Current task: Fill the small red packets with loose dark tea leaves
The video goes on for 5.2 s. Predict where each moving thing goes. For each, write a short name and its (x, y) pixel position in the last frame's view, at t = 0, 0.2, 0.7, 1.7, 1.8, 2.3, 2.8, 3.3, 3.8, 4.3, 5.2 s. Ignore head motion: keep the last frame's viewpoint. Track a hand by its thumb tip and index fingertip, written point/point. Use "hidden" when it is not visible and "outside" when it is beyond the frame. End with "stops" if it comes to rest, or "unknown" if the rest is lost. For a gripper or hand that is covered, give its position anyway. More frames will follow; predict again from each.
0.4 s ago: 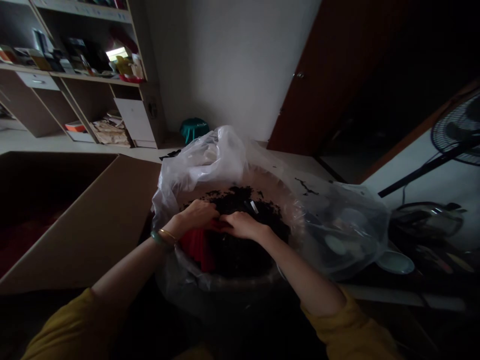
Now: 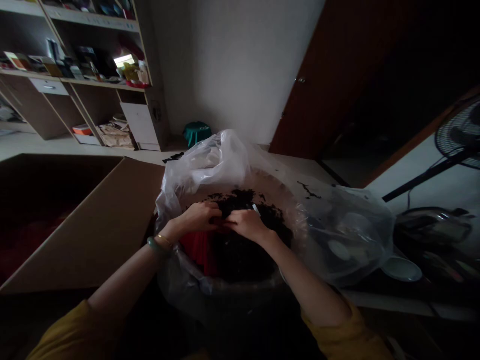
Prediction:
left hand: (219, 226)/(218, 224) (220, 224)/(224, 210) (224, 235)/(223, 204) (231, 243)/(227, 232) (231, 244)/(228, 232) (228, 238)/(224, 227) (232, 236)/(227, 229) (230, 237)/(226, 229) (233, 228)/(227, 225) (232, 218)/(229, 217) (228, 217)/(223, 221)
right hand: (223, 226)/(226, 226) (224, 223)/(226, 222) (223, 225)/(223, 225) (236, 226)/(226, 226) (236, 229)/(226, 229) (238, 215)/(232, 210) (220, 232)/(225, 226) (237, 223)/(236, 219) (220, 222)/(226, 223) (227, 214)/(230, 217) (228, 222)/(231, 217)

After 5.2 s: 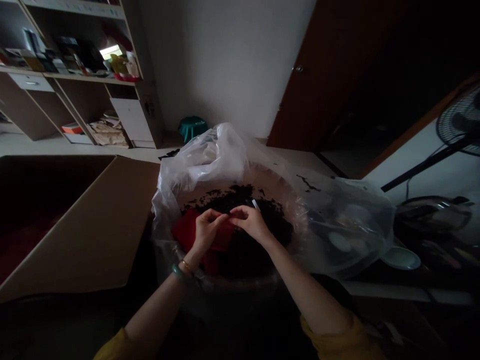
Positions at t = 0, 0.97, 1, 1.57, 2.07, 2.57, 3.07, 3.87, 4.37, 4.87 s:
small red packet: (223, 233) (227, 235) (227, 236) (225, 230) (224, 233) (225, 243) (224, 242) (223, 238) (228, 240) hidden
black and white corded heat sealer: (257, 208) (257, 208) (257, 208) (257, 208) (245, 208) (234, 220) (235, 218) (248, 210) stops
left hand: (227, 215)/(222, 219) (237, 224)/(235, 223) (238, 225)/(235, 224) (235, 224)/(232, 224) (236, 226)/(232, 226) (239, 232)/(235, 228) (239, 231)/(233, 233) (227, 216)/(226, 218) (226, 213)/(229, 218) unknown
right hand: (227, 220)/(230, 214) (231, 217)/(231, 219) (231, 217)/(231, 218) (253, 214)/(254, 210) (242, 217)/(240, 203) (231, 227)/(228, 217) (232, 226)/(231, 214) (245, 216)/(248, 206) (231, 216)/(231, 222) (263, 192)/(255, 196)

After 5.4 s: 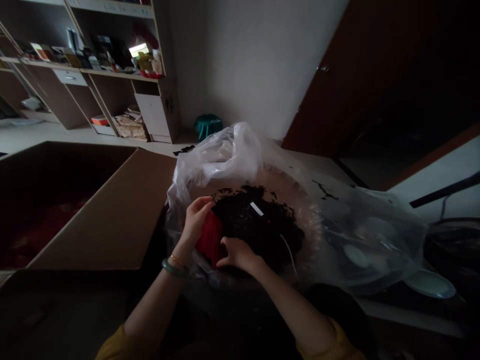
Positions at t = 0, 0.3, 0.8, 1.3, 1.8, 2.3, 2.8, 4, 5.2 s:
small red packet: (210, 237) (210, 239) (209, 239) (212, 240) (230, 229) (236, 226) (238, 224) (213, 216) (221, 211)
left hand: (214, 203)/(212, 200) (219, 207)/(218, 203) (219, 209)/(218, 206) (226, 216)/(227, 213) (237, 219)/(236, 230) (238, 218)/(240, 221) (240, 220)/(243, 216) (219, 218)/(215, 206) (223, 217)/(220, 205)
right hand: (216, 268)/(219, 250) (220, 264)/(218, 248) (218, 259)/(214, 245) (224, 238)/(219, 237) (242, 220)/(239, 222) (230, 230)/(235, 234) (235, 222)/(234, 230) (223, 238)/(226, 213) (238, 228)/(234, 223)

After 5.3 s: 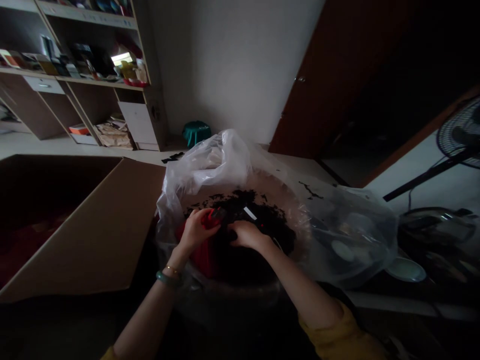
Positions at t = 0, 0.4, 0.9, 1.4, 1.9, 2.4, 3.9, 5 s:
small red packet: (214, 218) (215, 218) (219, 211) (213, 214) (211, 215) (221, 214) (223, 239) (228, 251)
left hand: (216, 225)/(213, 212) (220, 223)/(217, 210) (224, 219)/(218, 204) (219, 218)/(214, 204) (218, 220)/(213, 206) (225, 221)/(221, 205) (222, 215)/(226, 212) (226, 244)/(225, 241)
right hand: (233, 240)/(228, 234) (237, 209)/(233, 206) (224, 192)/(218, 190) (231, 261)/(222, 234) (230, 247)/(222, 241) (230, 208)/(224, 200) (235, 205)/(235, 206) (231, 243)/(230, 236)

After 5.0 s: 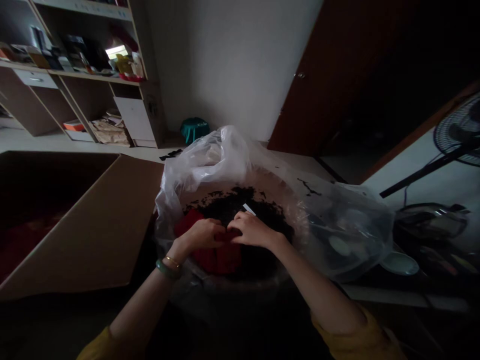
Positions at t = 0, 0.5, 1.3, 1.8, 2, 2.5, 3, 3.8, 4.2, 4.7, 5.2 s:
small red packet: (227, 247) (228, 247) (224, 238) (220, 232) (219, 234) (225, 233) (218, 228) (222, 233) (222, 233) (228, 239) (227, 239)
left hand: (225, 240)/(224, 238) (224, 243)/(218, 242) (226, 240)/(217, 199) (231, 240)/(225, 211) (231, 238)/(225, 230) (233, 243)/(223, 238) (228, 237)/(221, 231) (226, 217)/(225, 219) (226, 215)/(224, 218) (233, 223)/(229, 221) (236, 229)/(234, 232)
right hand: (230, 239)/(229, 233) (232, 237)/(233, 242) (228, 226)/(227, 228) (223, 227)/(221, 227) (224, 229)/(220, 230) (232, 236)/(223, 228) (234, 201)/(226, 199) (225, 217)/(228, 222) (227, 216)/(232, 212) (231, 221)/(234, 216) (231, 224)/(233, 220)

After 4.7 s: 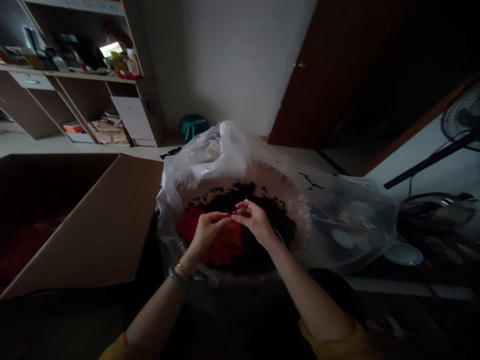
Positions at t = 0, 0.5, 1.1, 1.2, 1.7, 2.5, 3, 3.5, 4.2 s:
black and white corded heat sealer: (251, 207) (251, 207) (254, 208) (254, 208) (239, 217) (240, 215) (239, 216) (241, 214) (252, 209)
left hand: (233, 219)/(230, 217) (237, 224)/(235, 227) (240, 226)/(233, 223) (240, 225)/(233, 223) (242, 228)/(237, 225) (239, 228)/(235, 225) (239, 229)/(233, 227) (241, 230)/(236, 227) (231, 214)/(231, 217)
right hand: (231, 217)/(235, 212) (232, 220)/(234, 216) (252, 215)/(254, 203) (251, 217)/(252, 205) (237, 225)/(234, 214) (238, 224)/(236, 215) (238, 223)/(235, 215) (239, 220)/(237, 212) (248, 212)/(248, 205)

